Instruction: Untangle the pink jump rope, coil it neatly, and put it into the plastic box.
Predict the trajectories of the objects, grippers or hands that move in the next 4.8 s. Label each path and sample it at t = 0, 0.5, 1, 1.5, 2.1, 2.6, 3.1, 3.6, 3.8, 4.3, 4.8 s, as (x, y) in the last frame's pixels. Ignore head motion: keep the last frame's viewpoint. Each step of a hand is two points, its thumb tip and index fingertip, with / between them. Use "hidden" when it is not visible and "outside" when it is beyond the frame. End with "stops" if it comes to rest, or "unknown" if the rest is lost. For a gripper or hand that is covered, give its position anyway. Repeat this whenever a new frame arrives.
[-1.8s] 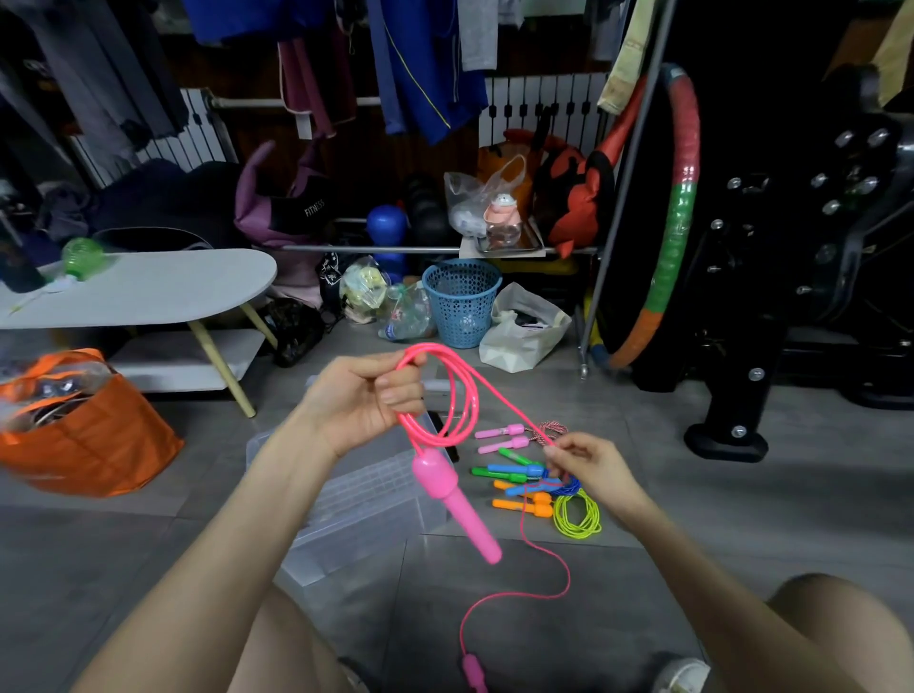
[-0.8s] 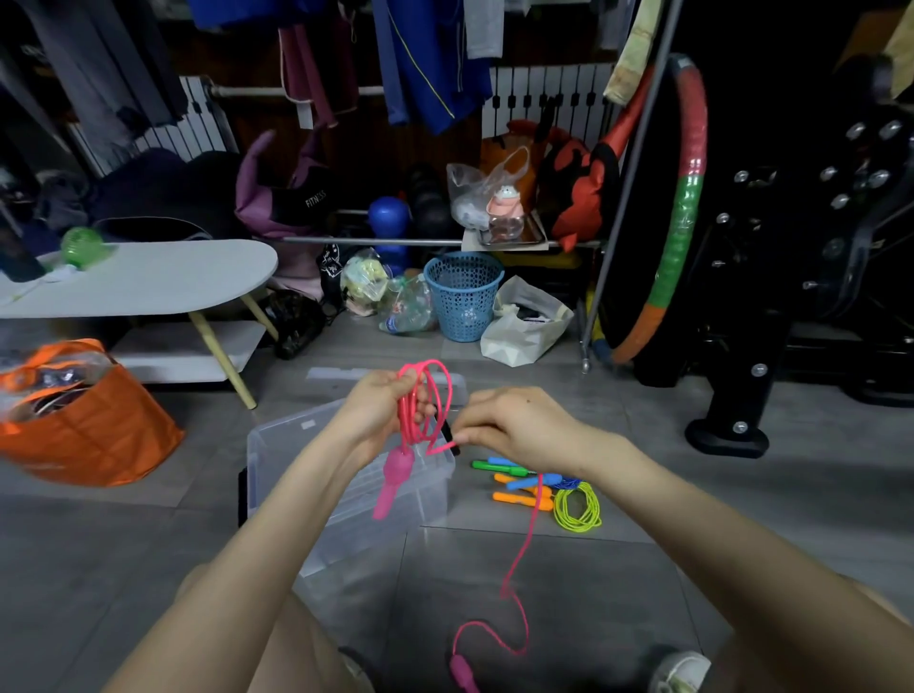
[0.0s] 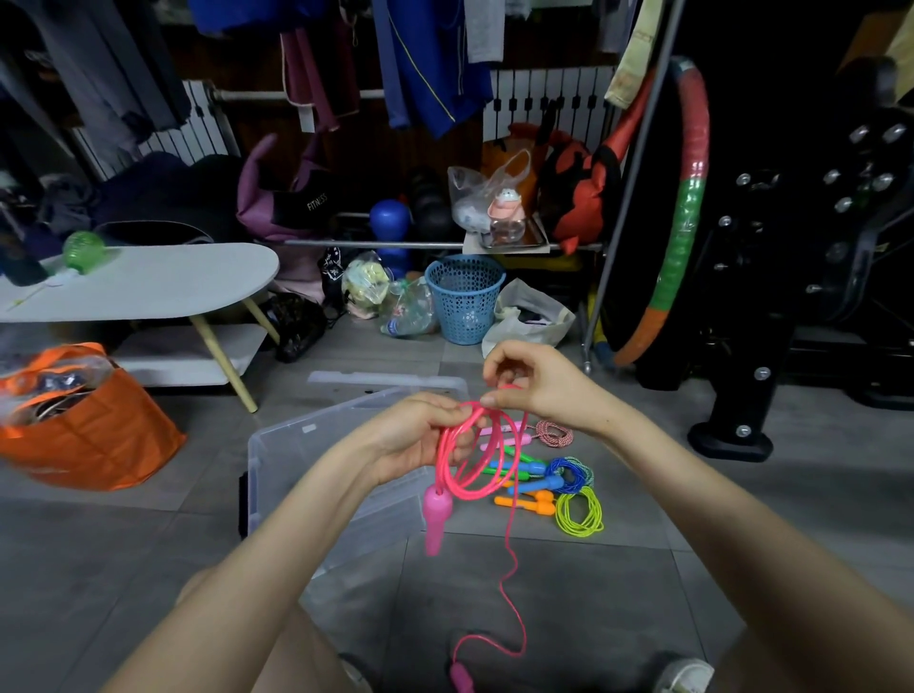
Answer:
bright pink jump rope: (471, 454) (459, 422) (399, 385) (429, 418) (471, 438) (445, 433) (381, 378) (430, 426) (454, 436) (474, 433) (474, 439)
left hand: (474, 417)/(487, 429) (448, 382)/(454, 382) (385, 355)/(397, 353) (434, 386)/(442, 401) (464, 405)/(478, 411) (443, 392)/(449, 391) (357, 349)/(369, 345) (423, 397)/(433, 400) (446, 404)/(462, 402) (461, 410)/(479, 409) (471, 404)/(492, 409)
right hand: (478, 404)/(485, 383) (529, 454)/(525, 455) (523, 436)/(526, 441) (458, 393)/(463, 391) (468, 368)/(478, 373) (526, 442)/(522, 446) (519, 442)/(520, 451) (445, 411)/(443, 409) (463, 389)/(461, 391) (486, 376)/(487, 383) (511, 390)/(506, 388)

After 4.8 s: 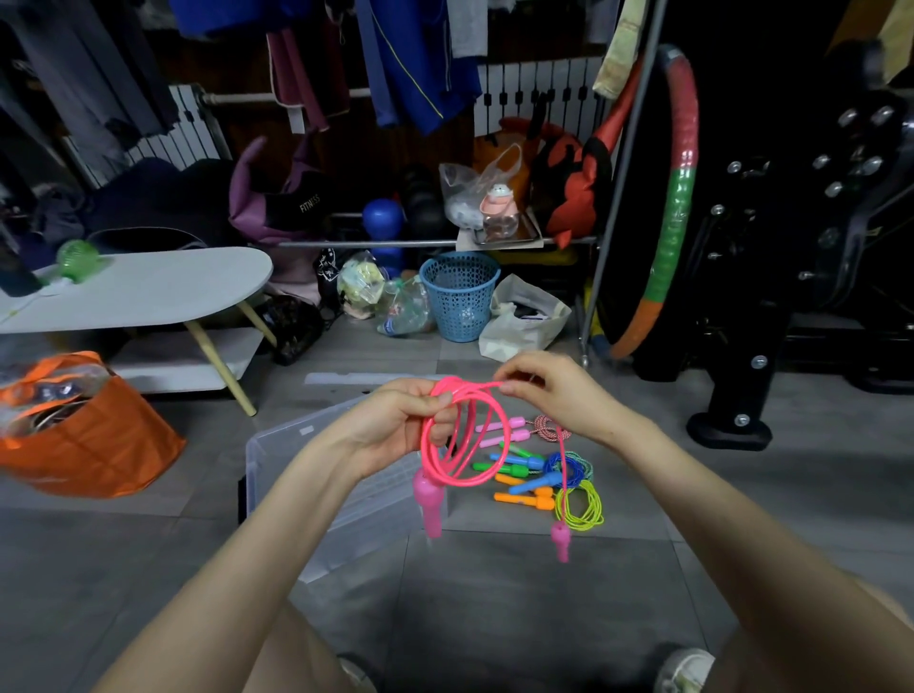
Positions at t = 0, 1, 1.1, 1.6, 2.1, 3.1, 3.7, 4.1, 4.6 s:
bright pink jump rope: (463, 437) (371, 386) (386, 400) (468, 445) (440, 446) (441, 411) (468, 401) (453, 372) (384, 394)
left hand: (457, 403)/(477, 407) (358, 360)/(368, 359) (381, 372)/(390, 374) (449, 419)/(463, 418) (447, 410)/(460, 411) (439, 347)/(425, 369) (448, 334)/(442, 349) (418, 308)/(408, 325) (357, 334)/(343, 348)
right hand: (499, 387)/(494, 385) (493, 454)/(495, 459) (466, 438)/(466, 441) (453, 371)/(452, 374) (523, 407)/(508, 400) (511, 300)/(505, 303) (456, 332)/(446, 373) (433, 419)/(465, 372) (510, 426)/(501, 429)

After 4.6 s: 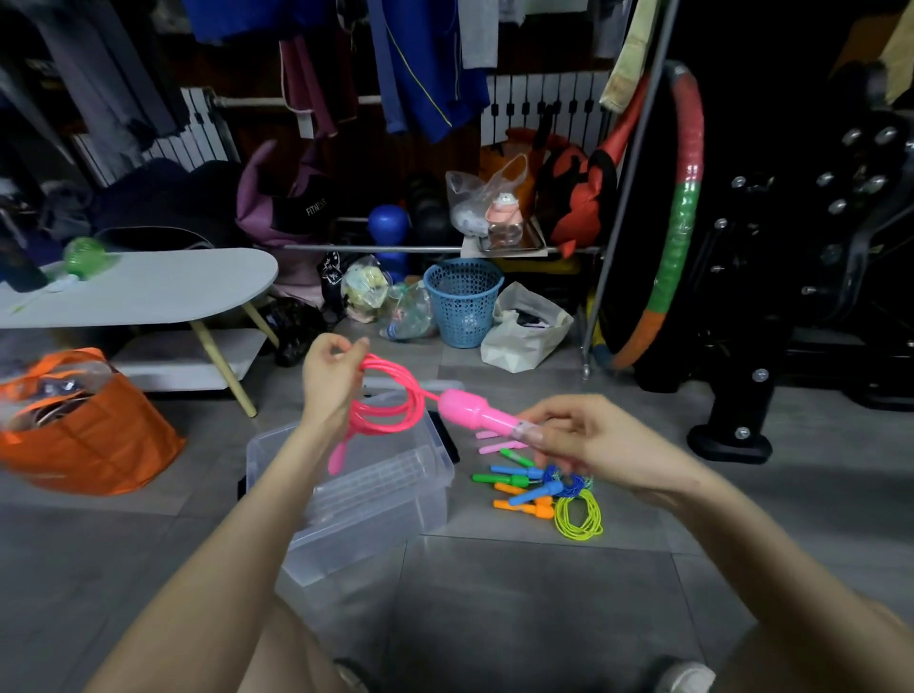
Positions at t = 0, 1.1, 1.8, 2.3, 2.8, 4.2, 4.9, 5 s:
bright pink jump rope: (391, 397) (457, 432) (474, 421) (475, 419) (505, 421) (398, 384) (488, 376) (499, 363)
left hand: (366, 336)/(351, 351) (460, 356)/(454, 378) (477, 370)/(454, 388) (481, 344)/(467, 383) (494, 358)/(483, 387) (355, 324)/(349, 353) (443, 315)/(476, 348) (443, 328)/(486, 359)
right hand: (517, 431)/(508, 434) (462, 390)/(463, 351) (544, 442)/(487, 395) (550, 418)/(493, 398) (532, 329)/(528, 348) (526, 470)/(513, 454) (484, 343)/(482, 348) (495, 331)/(495, 338)

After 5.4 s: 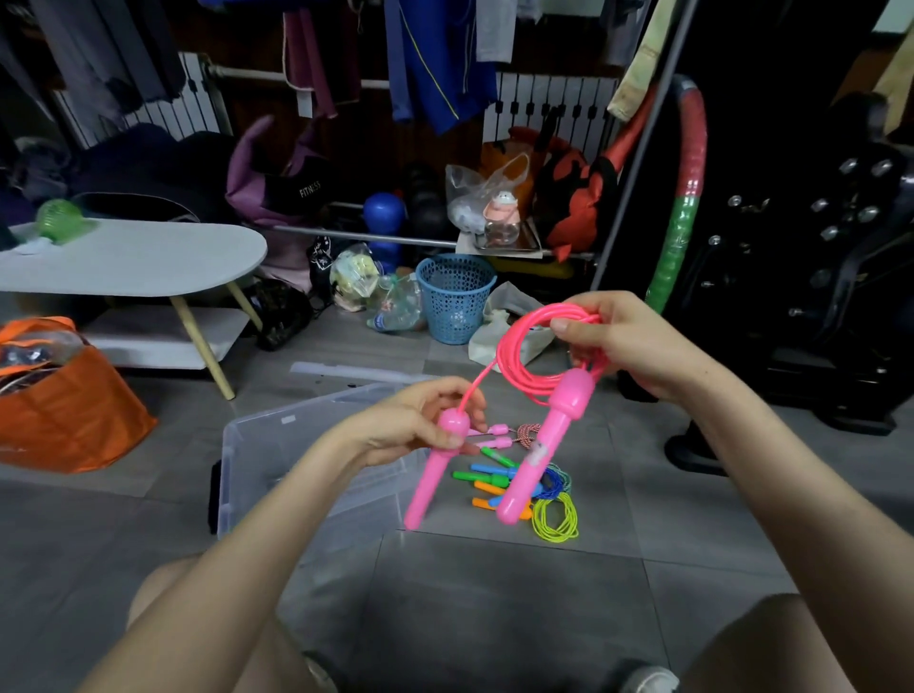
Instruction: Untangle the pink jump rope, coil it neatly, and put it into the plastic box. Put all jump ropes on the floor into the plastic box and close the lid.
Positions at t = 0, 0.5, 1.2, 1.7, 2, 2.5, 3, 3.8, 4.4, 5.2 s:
bright pink jump rope: (543, 360) (492, 397) (494, 382) (493, 383) (508, 368) (553, 375) (524, 367) (374, 421) (367, 480) (365, 461)
left hand: (463, 449)/(485, 414) (441, 346)/(428, 323) (455, 366)/(421, 349) (480, 375)/(423, 325) (499, 404)/(524, 408) (461, 409)/(469, 416) (468, 468)/(455, 410) (300, 433)/(301, 423) (312, 475)/(309, 459) (359, 445)/(351, 434)
right hand: (548, 325)/(541, 329) (506, 368)/(501, 387) (512, 361)/(504, 373) (517, 347)/(501, 360) (539, 329)/(521, 334) (595, 334)/(586, 349) (568, 343)/(554, 357) (372, 392)/(370, 387) (370, 451)/(371, 454) (429, 433)/(419, 433)

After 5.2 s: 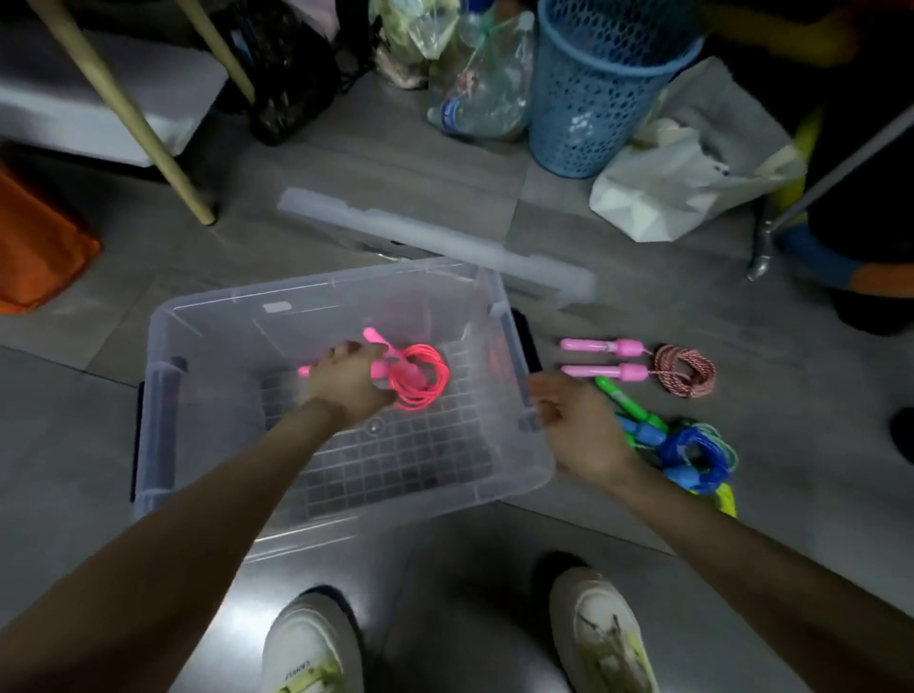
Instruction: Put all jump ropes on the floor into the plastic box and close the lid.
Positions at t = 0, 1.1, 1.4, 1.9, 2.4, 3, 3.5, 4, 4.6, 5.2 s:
blue jump rope: (688, 457) (692, 447) (777, 432) (752, 268) (347, 361) (404, 403) (421, 430) (436, 429) stops
green braided jump rope: (650, 423) (650, 423) (650, 423) (650, 423) (650, 423) (650, 423) (650, 423) (650, 423) (687, 438) (754, 406)
left hand: (403, 389)/(389, 352) (697, 454)/(669, 405) (754, 465)/(760, 416) (738, 394)/(661, 214) (354, 433)/(336, 314) (383, 442)/(388, 363) (397, 431)/(394, 390) (578, 381)/(582, 367) (658, 412)/(658, 407) (731, 429)/(749, 377)
right hand: (545, 402)/(521, 390) (708, 452)/(719, 445) (788, 434)/(797, 413) (759, 260)/(816, 246) (370, 372)/(379, 341) (412, 402)/(417, 394) (435, 410)/(434, 404) (684, 478)/(686, 463) (710, 449)/(721, 465) (777, 391)/(791, 373)

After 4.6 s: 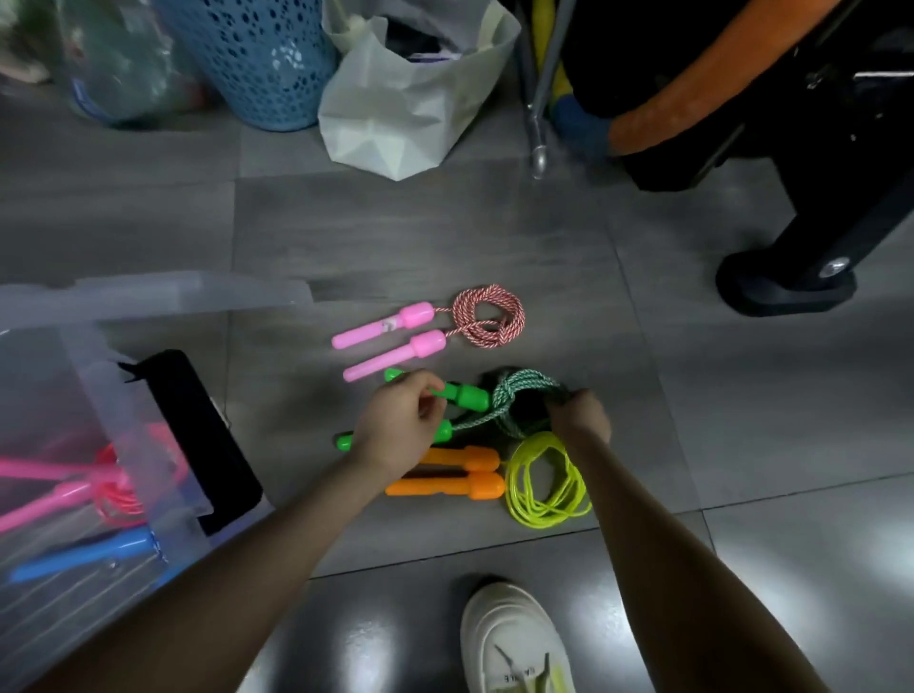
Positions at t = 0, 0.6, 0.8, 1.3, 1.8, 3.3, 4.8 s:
green braided jump rope: (503, 400) (426, 401) (216, 450) hidden (19, 615) (99, 505) (99, 505)
yellow jump rope with orange handles: (537, 481) (537, 481) (537, 481) (537, 481) (537, 481) (538, 478) (504, 426)
red-white braided jump rope with pink handles: (474, 319) (474, 319) (474, 319) (474, 319) (474, 319) (476, 315) (340, 341)
left hand: (438, 396)/(439, 388) (422, 443)/(430, 350) (197, 499)/(166, 308) unknown
right hand: (544, 394)/(567, 403) (428, 375)/(433, 340) (181, 420)/(162, 278) unknown

